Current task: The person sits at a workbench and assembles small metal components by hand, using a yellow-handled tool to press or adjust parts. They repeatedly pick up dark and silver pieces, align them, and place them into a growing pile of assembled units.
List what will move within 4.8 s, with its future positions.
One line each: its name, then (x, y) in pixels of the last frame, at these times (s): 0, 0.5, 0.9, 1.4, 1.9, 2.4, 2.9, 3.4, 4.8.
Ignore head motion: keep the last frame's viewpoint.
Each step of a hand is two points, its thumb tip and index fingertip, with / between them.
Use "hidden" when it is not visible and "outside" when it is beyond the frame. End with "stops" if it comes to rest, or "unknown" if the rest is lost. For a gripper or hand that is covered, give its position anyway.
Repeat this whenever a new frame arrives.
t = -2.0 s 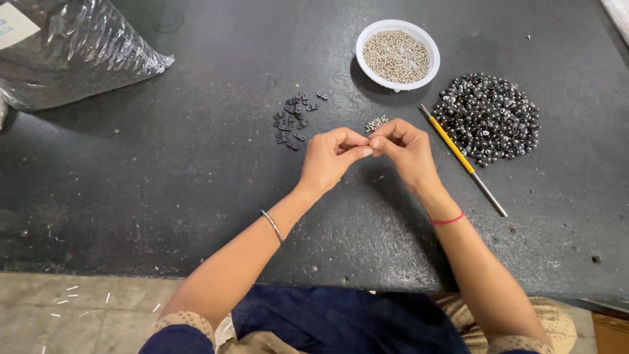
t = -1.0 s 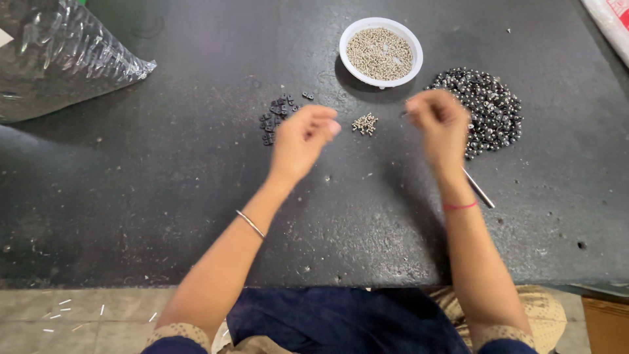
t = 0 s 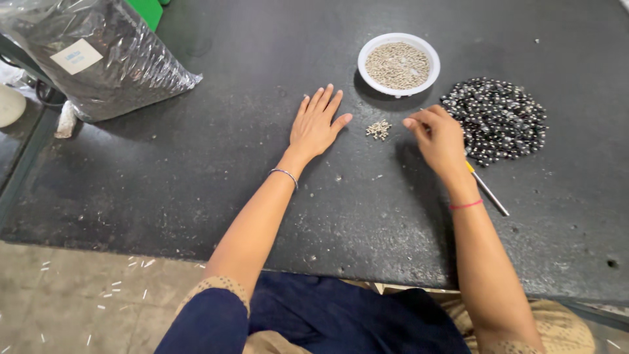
small pile of black plastic parts: (316, 126) (329, 128) stops
small black plastic part: hidden hidden hidden hidden hidden (372, 134) (374, 138) (380, 139) (378, 120)
left hand: (350, 117)/(338, 90) (315, 103)/(320, 99) (336, 131)/(341, 125) (340, 132)/(339, 130) (362, 137)/(361, 133) (367, 138)/(362, 124) (370, 140)/(365, 121) (375, 141)/(368, 121) (375, 123)/(379, 113)
right hand: (406, 122)/(410, 120) (399, 125)/(403, 124) (394, 134)/(397, 132) (397, 143)/(399, 136) (390, 142)/(393, 137) (380, 140)/(383, 133) (378, 141)/(383, 136) (388, 139)/(387, 133) (392, 139)/(394, 136)

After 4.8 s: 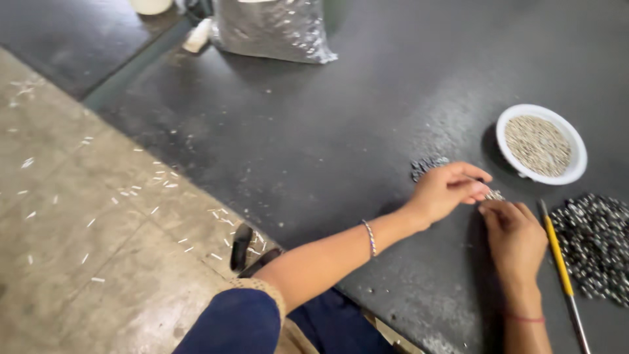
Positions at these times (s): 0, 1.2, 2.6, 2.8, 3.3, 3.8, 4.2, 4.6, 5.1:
small black plastic part: (482, 183) (475, 198) (487, 202) (615, 224) hidden hidden hidden hidden hidden
small black plastic part: hidden hidden hidden hidden hidden hidden (460, 190) (470, 195) (470, 201)
left hand: (478, 185)/(486, 178) (470, 200)/(467, 197) (463, 198)/(467, 191) (433, 149)/(436, 143) (440, 184)/(444, 178) (452, 190)/(461, 186) (456, 191)/(461, 185) (464, 196)/(465, 191) (463, 200)/(466, 197)
right hand: (485, 208)/(488, 206) (482, 204)/(490, 199) (499, 205)/(499, 203) (624, 230)/(628, 227) (511, 212)/(515, 206) (486, 206)/(490, 203) (476, 203)/(485, 199) stops

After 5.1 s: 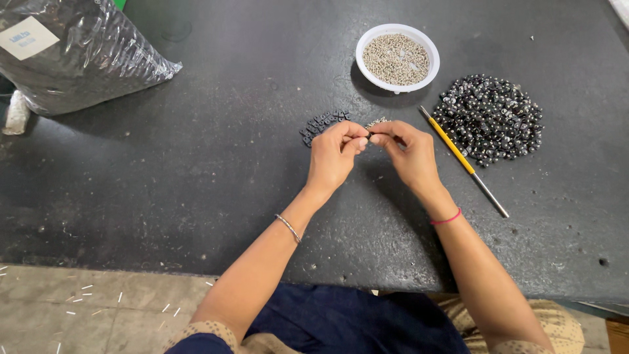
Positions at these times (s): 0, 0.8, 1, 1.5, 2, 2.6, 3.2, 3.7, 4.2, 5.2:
small black plastic part: (369, 137) (372, 133) (361, 123) (353, 121) (344, 122) (347, 124) (366, 132) (368, 133) (368, 139) (358, 128)
left hand: (363, 139)/(364, 134) (369, 136)/(368, 130) (353, 125)/(353, 121) (351, 125)/(356, 117) (343, 126)/(343, 125) (346, 128)/(346, 127) (358, 134)/(360, 132) (362, 138)/(363, 134) (365, 144)/(362, 140) (357, 135)/(356, 123)
right hand: (375, 139)/(376, 130) (376, 134)/(374, 129) (403, 120)/(401, 113) (390, 125)/(391, 120) (397, 120)/(402, 119) (392, 122)/(394, 119) (375, 134)/(375, 129) (374, 134)/(376, 130) (373, 139)/(372, 135) (393, 130)/(394, 127)

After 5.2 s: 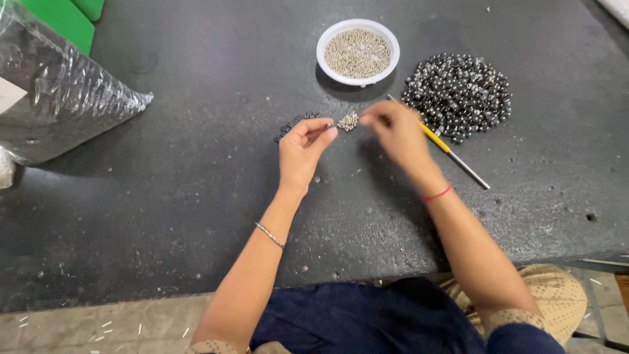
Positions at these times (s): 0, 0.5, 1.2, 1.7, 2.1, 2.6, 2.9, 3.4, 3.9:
yellow-handled metal tool: (438, 142) (436, 144) (417, 133) (386, 140) (385, 140) (386, 138) (387, 138) (387, 137) (383, 135)
small black plastic part: (332, 126) (328, 123) (324, 124) (317, 120) (317, 122) (318, 126) (319, 127) (317, 125) (314, 124)
left hand: (333, 133)/(330, 122) (329, 128)/(327, 120) (322, 127)/(328, 118) (313, 124)/(316, 117) (315, 125)/(318, 118) (318, 128)/(319, 121) (318, 129)/(319, 120) stops
right hand: (368, 122)/(369, 119) (407, 120)/(413, 117) (388, 115)/(393, 109) (350, 135)/(352, 126) stops

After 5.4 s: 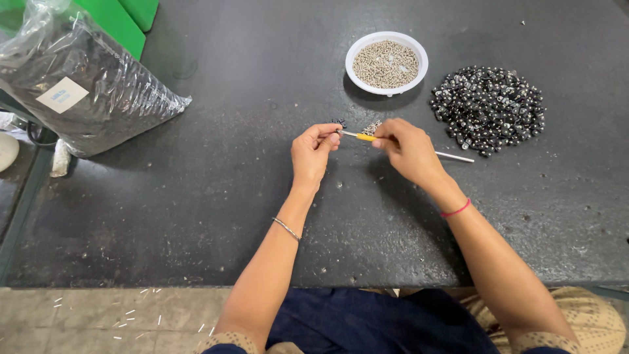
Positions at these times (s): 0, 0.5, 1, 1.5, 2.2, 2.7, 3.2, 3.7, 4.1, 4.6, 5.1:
yellow-handled metal tool: (406, 146) (451, 143) stops
small black plastic part: (338, 131) (343, 131) (367, 145) hidden hidden hidden hidden hidden hidden hidden hidden
left hand: (337, 135)/(339, 126) (342, 135)/(341, 123) (359, 148)/(351, 126) (336, 131)/(331, 117) (337, 133)/(333, 118) (337, 134)/(335, 120) (338, 136)/(336, 122) (296, 117)/(295, 109) (326, 143)/(326, 136) (341, 148)/(336, 145) (353, 145)/(352, 134)
right hand: (377, 141)/(379, 136) (422, 120)/(427, 117) (376, 144)/(371, 137) (468, 108)/(460, 124) (496, 90)/(494, 90) (461, 109)/(456, 103) (482, 116)/(484, 127) (469, 124)/(467, 128) (421, 121)/(419, 111) (390, 131)/(381, 121) (395, 140)/(391, 132)

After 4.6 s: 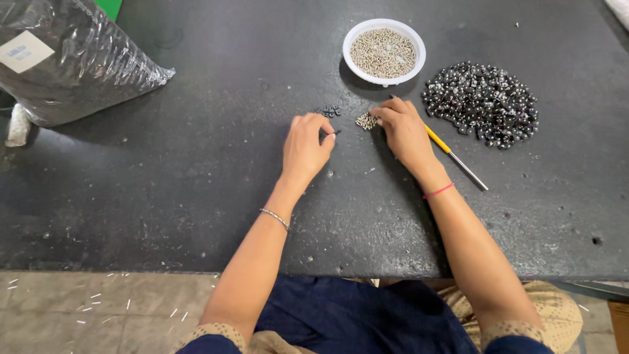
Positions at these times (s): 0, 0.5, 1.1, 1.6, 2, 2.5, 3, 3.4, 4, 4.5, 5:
small black plastic part: (336, 132) (348, 130) (352, 128) (353, 129) (353, 131) (352, 129) (352, 129) (354, 133) (358, 133) (361, 136) (364, 137)
left hand: (331, 137)/(327, 133) (344, 134)/(344, 123) (350, 133)/(352, 123) (350, 134)/(352, 124) (349, 135)/(351, 124) (348, 134)/(350, 124) (348, 134)/(350, 124) (349, 135)/(352, 128) (352, 137)/(352, 130) (356, 139)/(357, 134) (360, 140)/(362, 134)
right hand: (382, 122)/(373, 112) (386, 132)/(382, 124) (388, 127)/(385, 121) (378, 136)/(376, 127) (379, 134)/(378, 126) (383, 126)/(383, 121) (389, 118)/(387, 114) (375, 123)/(372, 119) (365, 135)/(367, 131) stops

